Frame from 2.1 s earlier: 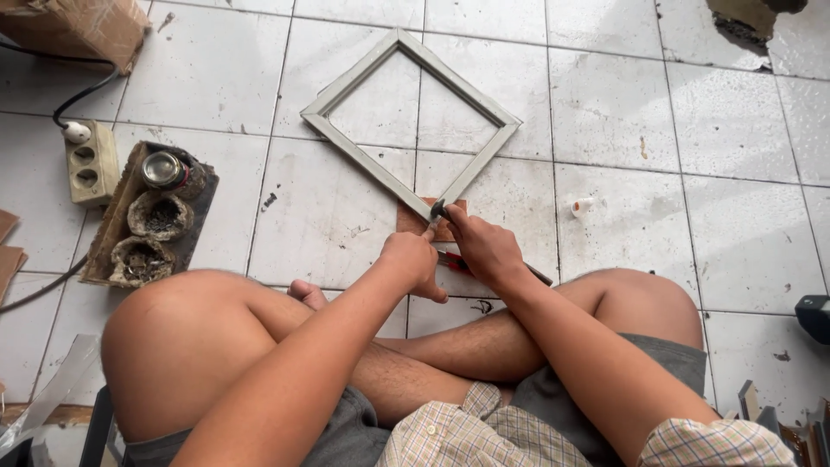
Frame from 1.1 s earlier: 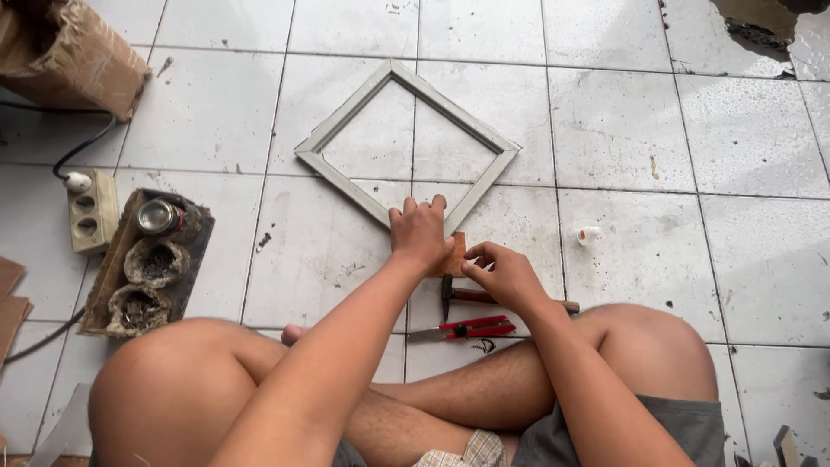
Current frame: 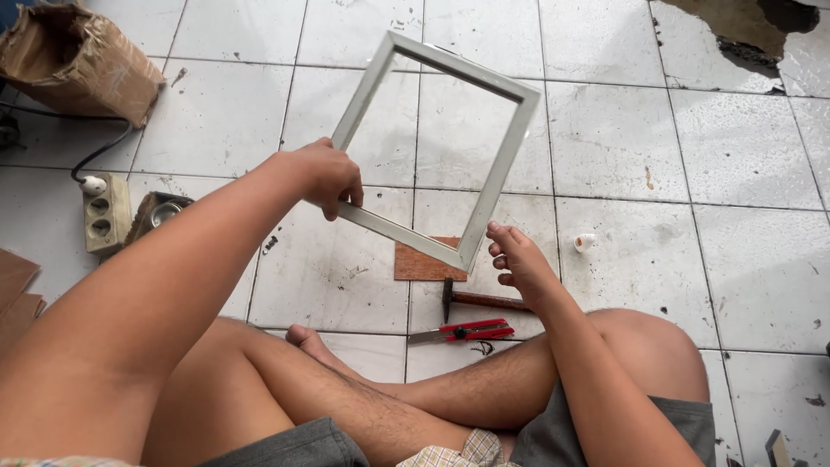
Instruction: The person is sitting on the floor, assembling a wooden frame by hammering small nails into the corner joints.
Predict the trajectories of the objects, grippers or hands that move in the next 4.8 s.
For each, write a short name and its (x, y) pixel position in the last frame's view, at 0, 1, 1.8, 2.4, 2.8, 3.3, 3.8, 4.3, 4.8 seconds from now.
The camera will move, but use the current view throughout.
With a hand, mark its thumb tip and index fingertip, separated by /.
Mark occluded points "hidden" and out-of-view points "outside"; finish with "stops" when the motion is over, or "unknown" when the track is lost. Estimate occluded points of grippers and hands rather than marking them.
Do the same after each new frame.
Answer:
grey wooden picture frame: (431, 150) (439, 167) (415, 169) stops
left hand: (327, 222)/(354, 206) (339, 186)/(359, 180) (153, 158)/(230, 174) (84, 128)/(147, 125) (89, 131)/(148, 125) (215, 156)/(276, 161) (320, 201)/(330, 205) (329, 206)/(341, 199) (347, 225)/(352, 223)
right hand: (490, 223)/(484, 234) (474, 232)/(467, 244) (291, 270)/(303, 268) (178, 263)/(181, 267) (176, 268)/(175, 276) (172, 249)/(174, 242) (248, 250)/(248, 246) (238, 262)/(239, 262) (394, 250)/(401, 240)

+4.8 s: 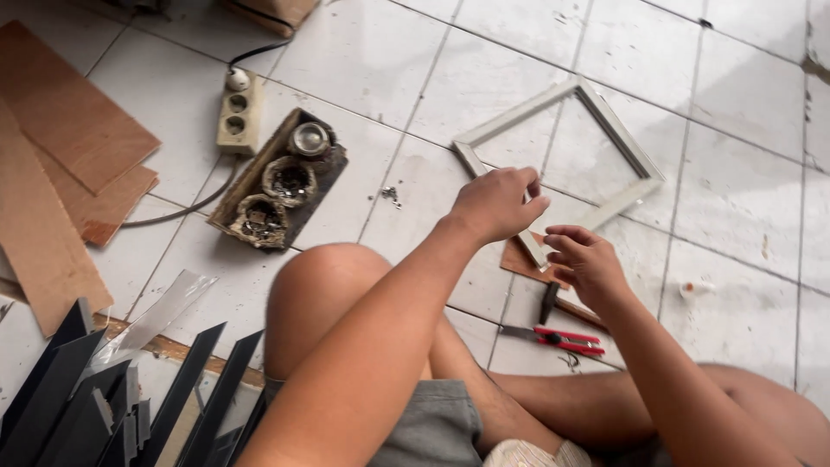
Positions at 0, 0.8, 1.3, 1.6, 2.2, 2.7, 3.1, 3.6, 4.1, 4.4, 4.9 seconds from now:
small hammer with wooden handle: (584, 313) (584, 313) (584, 313) (584, 313) (597, 305) (598, 286) (598, 289) (594, 298) (597, 300) (596, 299) (599, 293)
small metal nail: (547, 239) (547, 260) (544, 256) (540, 255) (540, 255) (540, 255) (540, 255) hidden hidden hidden hidden
left hand: (538, 202)/(529, 201) (527, 313)/(524, 297) (529, 317)/(529, 296) (528, 317)/(528, 296) (521, 314)/(515, 300) (526, 319)/(512, 305) (527, 327)/(511, 306) stops
right hand: (543, 239)/(547, 232) (564, 261)/(557, 242) (561, 266)/(563, 236) (568, 259)/(577, 232) (578, 299)/(576, 285) (584, 264)/(582, 242) (580, 269)/(579, 246) (574, 272)/(571, 257) stops

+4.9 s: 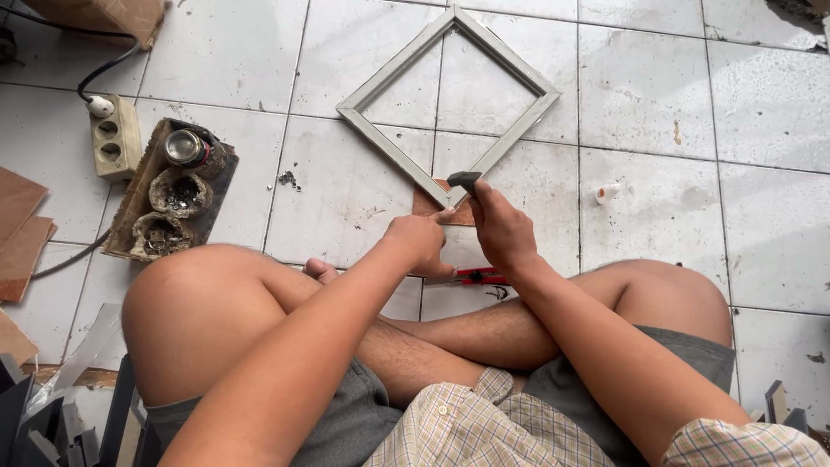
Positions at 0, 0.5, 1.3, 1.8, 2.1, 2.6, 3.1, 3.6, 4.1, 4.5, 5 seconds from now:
small hammer with wooden handle: (498, 218) (501, 230) (492, 242) stops
small metal nail: hidden hidden hidden hidden (281, 186) (403, 196) (464, 190) (454, 196) (448, 202) (447, 199) (439, 206)
left hand: (452, 271)/(433, 255) (450, 270)/(433, 253) (393, 102)/(392, 127) (316, 80)/(352, 100) (319, 74)/(346, 91) (351, 99)/(375, 118) (440, 218)/(431, 219) (435, 254)/(439, 211) (436, 257)/(438, 214) (436, 258)/(437, 215) (429, 253)/(436, 210)
right hand: (470, 203)/(468, 188) (468, 207)/(466, 191) (449, 239)/(445, 224) (299, 194)/(300, 186) (295, 189)/(300, 186) (410, 199)/(414, 190) (466, 195)/(468, 188) (459, 198)/(458, 192) (452, 208)/(449, 203) (452, 206)/(452, 198) (465, 254)/(464, 243)

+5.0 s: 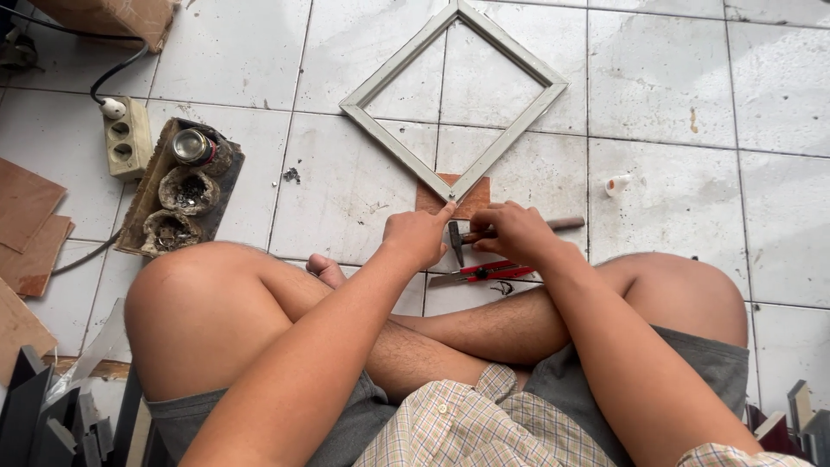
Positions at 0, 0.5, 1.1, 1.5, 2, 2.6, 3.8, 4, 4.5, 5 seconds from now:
grey wooden picture frame: (454, 100) (454, 100) (454, 100) (454, 100) (454, 100) (454, 100) (454, 100) (455, 87) (455, 89) (410, 83)
small hammer with wooden handle: (508, 233) (513, 221) (505, 217) (503, 226) (504, 215) (501, 221) (524, 230) (508, 232) stops
left hand: (441, 244)/(448, 202) (439, 249)/(448, 206) (435, 255)/(447, 211) (433, 257)/(445, 214) (433, 260)/(445, 211) (431, 263)/(445, 212) (451, 189)/(451, 186) (479, 171)/(470, 156) (457, 159)/(455, 148) (314, 149)/(339, 139)
right hand: (477, 246)/(476, 234) (477, 201)/(477, 189) (475, 197)/(479, 197) (468, 207)/(472, 199) (470, 199)/(476, 199) (471, 197)/(478, 199) (490, 238)/(484, 223) (484, 232)/(480, 207) (525, 158)/(510, 165) (516, 142)/(501, 157)

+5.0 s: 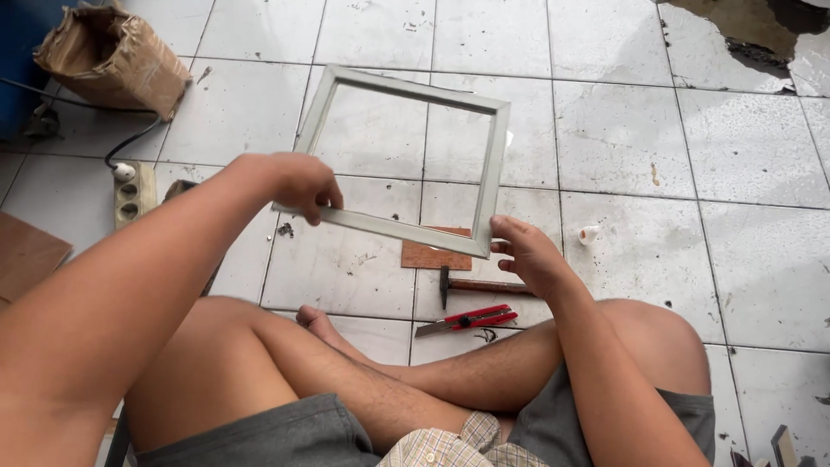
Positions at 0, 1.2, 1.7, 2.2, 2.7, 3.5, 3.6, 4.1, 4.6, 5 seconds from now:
grey wooden picture frame: (399, 160) (432, 163) stops
left hand: (311, 222)/(335, 211) (423, 308)/(424, 272) (420, 298)/(409, 283) (380, 224)/(378, 205) (349, 186)/(355, 177) (405, 241)/(403, 232) (422, 264)/(417, 253) (433, 298)/(438, 272) (439, 305)/(435, 285) (439, 310)/(434, 291)
right hand: (494, 214)/(483, 226) (463, 232)/(465, 236) (474, 236)/(480, 234) (348, 253)/(353, 248) (263, 252)/(255, 244) (449, 239)/(452, 230) (466, 241)/(467, 226) (462, 233)/(459, 211) (450, 249)/(447, 242) (449, 252)/(443, 246)

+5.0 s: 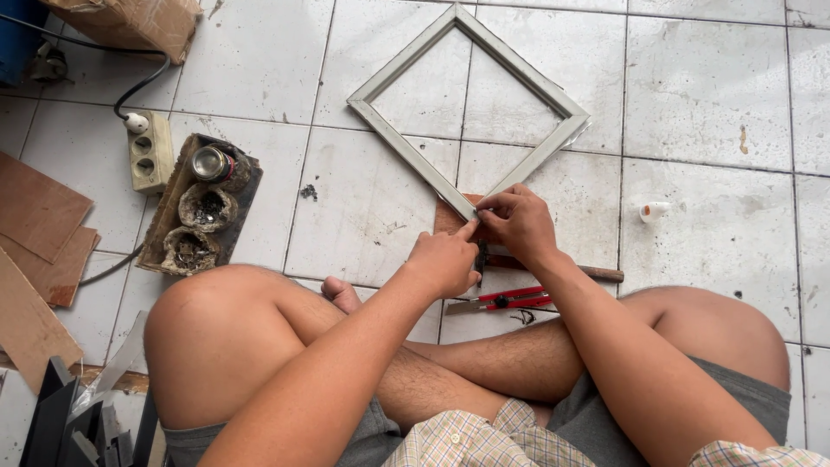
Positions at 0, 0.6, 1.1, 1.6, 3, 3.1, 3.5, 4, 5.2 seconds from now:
small hammer with wooden handle: (538, 266) (538, 266) (547, 236) (528, 229) (526, 242) (524, 226) (526, 240) (536, 243) hidden
left hand: (472, 278)/(466, 257) (472, 279)/(464, 259) (463, 279)/(455, 258) (473, 294)/(455, 260) (473, 300)/(457, 256) (474, 302)/(458, 259) (474, 300)/(459, 255) (474, 267)/(462, 260) (302, 75)/(332, 130)
right hand: (485, 216)/(479, 209) (492, 214)/(489, 202) (505, 234)/(507, 222) (497, 212)/(494, 198) (490, 217)/(488, 206) (491, 214)/(488, 201) (489, 221)/(489, 211) (500, 235)/(502, 217) (282, 187)/(278, 186)

